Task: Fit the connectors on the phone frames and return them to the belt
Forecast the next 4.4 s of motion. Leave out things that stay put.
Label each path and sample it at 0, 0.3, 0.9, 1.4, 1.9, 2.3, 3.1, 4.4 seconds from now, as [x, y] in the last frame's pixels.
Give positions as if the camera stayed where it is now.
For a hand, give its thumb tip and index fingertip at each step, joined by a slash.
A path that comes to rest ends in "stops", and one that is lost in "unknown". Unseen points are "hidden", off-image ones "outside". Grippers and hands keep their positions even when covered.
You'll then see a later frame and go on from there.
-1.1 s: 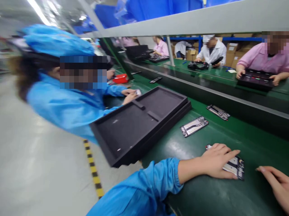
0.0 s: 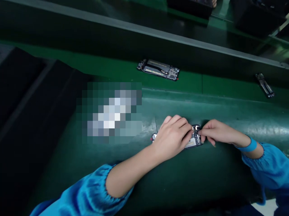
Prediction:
left hand: [192, 130]/[189, 132] [193, 130]/[190, 132] [193, 131]/[191, 134] [190, 130]/[190, 133] [191, 127]/[191, 131] [193, 125]/[192, 128] [195, 151]/[197, 129] [193, 148]/[195, 132]
right hand: [198, 134]/[203, 144] [197, 132]/[202, 143] [197, 132]/[202, 143] [198, 130]/[203, 142] [197, 131]/[203, 143] [198, 130]/[205, 141] [200, 142]/[202, 143] [197, 128]/[202, 135]

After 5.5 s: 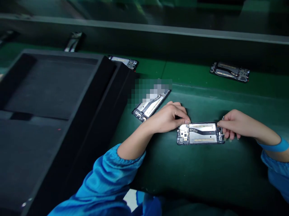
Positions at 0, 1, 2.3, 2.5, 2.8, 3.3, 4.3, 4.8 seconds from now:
phone frame with black flex cable: [200, 134] [209, 137] [218, 73] [219, 66] [237, 71] stops
phone frame with black flex cable: [229, 72] [229, 72] [244, 75] [241, 77] [242, 78] [238, 89] [229, 116] [204, 134]
left hand: [190, 122]/[190, 124] [211, 123]/[208, 122] [209, 88]/[219, 72] [206, 72]/[220, 62] [206, 91]/[213, 85] [202, 112]/[206, 107] [231, 136]/[244, 105] [212, 156]/[214, 121]
right hand: [218, 127]/[224, 135] [222, 122]/[222, 130] [255, 78]/[256, 86] [250, 78]/[261, 84] [255, 79]/[266, 84] unknown

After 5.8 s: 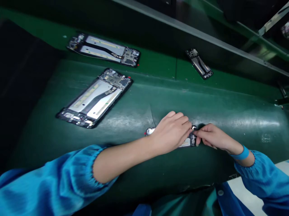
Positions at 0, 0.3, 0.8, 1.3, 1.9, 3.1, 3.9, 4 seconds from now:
left hand: [192, 128]/[187, 131] [193, 129]/[187, 132] [190, 130]/[186, 135] [190, 130]/[185, 135] [189, 129]/[184, 134] [190, 125]/[188, 128] [193, 128]/[192, 126] [191, 136]/[193, 126]
right hand: [193, 132]/[197, 145] [193, 132]/[197, 145] [193, 132]/[197, 144] [193, 131]/[197, 144] [194, 131]/[198, 142] [193, 131]/[199, 142] [201, 146]/[198, 147] [199, 145]/[200, 147]

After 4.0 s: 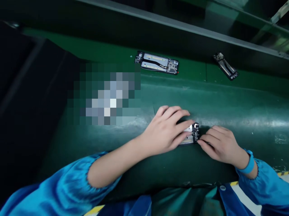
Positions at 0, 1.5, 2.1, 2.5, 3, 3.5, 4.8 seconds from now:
phone frame with black flex cable: [176, 134] [177, 133] [178, 136] [178, 136] [179, 136] stops
left hand: [191, 132]/[193, 123] [186, 137]/[189, 127] [168, 124]/[167, 129] [168, 125]/[169, 129] [174, 123]/[175, 128] [188, 119]/[190, 124] [191, 120]/[191, 124]
right hand: [199, 142]/[201, 144] [198, 126]/[202, 136] [197, 128]/[200, 137] [198, 128]/[200, 137] [198, 127]/[199, 136] [196, 125]/[198, 135] [195, 126]/[197, 134]

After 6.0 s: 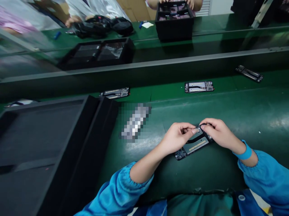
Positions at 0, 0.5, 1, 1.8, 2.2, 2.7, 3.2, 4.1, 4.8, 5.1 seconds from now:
phone frame with black flex cable: [193, 144] [194, 146] [193, 147] [174, 89] [187, 81] [192, 79] stops
phone frame with black flex cable: [199, 87] [199, 87] [199, 87] [199, 87] [199, 87] [244, 90] [187, 144] [182, 131] stops
left hand: [197, 131]/[198, 133] [200, 132]/[198, 136] [201, 133]/[198, 137] [177, 81]/[176, 84] [197, 78]/[193, 74] [220, 91]/[213, 97] [196, 143]/[195, 124] [204, 131]/[202, 134] [204, 132]/[200, 139] [202, 131]/[201, 136]
right hand: [202, 127]/[199, 131] [203, 129]/[203, 135] [203, 130]/[206, 137] [208, 112]/[204, 117] [205, 113]/[202, 119] [224, 99]/[217, 105] [210, 120]/[213, 127] [209, 135]/[213, 143] stops

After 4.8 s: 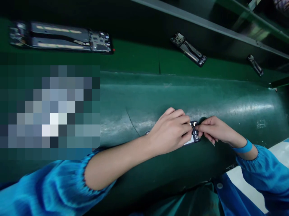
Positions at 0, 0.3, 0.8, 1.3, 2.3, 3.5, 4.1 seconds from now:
left hand: [194, 128]/[186, 135] [190, 126]/[188, 131] [190, 126]/[187, 131] [190, 123]/[189, 125] [187, 149]/[192, 129] [162, 129]/[163, 129] [163, 129]/[163, 133]

